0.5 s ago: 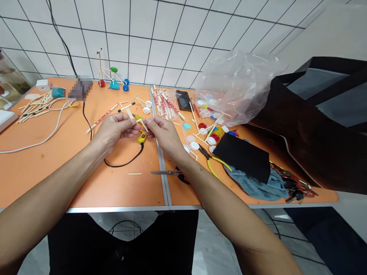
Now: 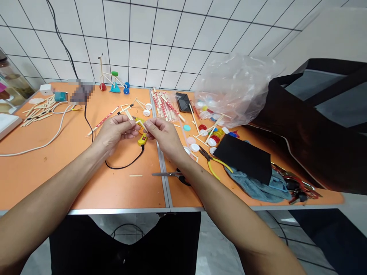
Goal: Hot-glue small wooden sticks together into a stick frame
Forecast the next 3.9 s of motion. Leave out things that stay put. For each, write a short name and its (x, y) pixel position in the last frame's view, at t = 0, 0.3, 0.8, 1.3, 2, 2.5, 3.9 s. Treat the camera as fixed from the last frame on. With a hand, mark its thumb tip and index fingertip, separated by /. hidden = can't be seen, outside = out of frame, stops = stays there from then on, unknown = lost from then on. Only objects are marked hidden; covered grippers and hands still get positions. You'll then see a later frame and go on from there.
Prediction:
wooden stick frame with black-tipped crossbar: (130, 117) (132, 118) (136, 120) (137, 123) (137, 122) (145, 117) (150, 119)
short wooden stick: (143, 128) (144, 129) (145, 133) (146, 136) (139, 133) (135, 131) hidden
left hand: (139, 121)/(131, 124) (141, 123)/(132, 127) (146, 128)/(138, 128) (145, 124)/(140, 126) (142, 125)/(138, 127) (140, 124)/(135, 129) (146, 131)/(141, 130)
right hand: (140, 119)/(145, 128) (140, 120)/(145, 128) (139, 125)/(145, 130) (137, 126)/(139, 131) (136, 131)/(140, 133) (140, 125)/(147, 126) (138, 119)/(148, 129)

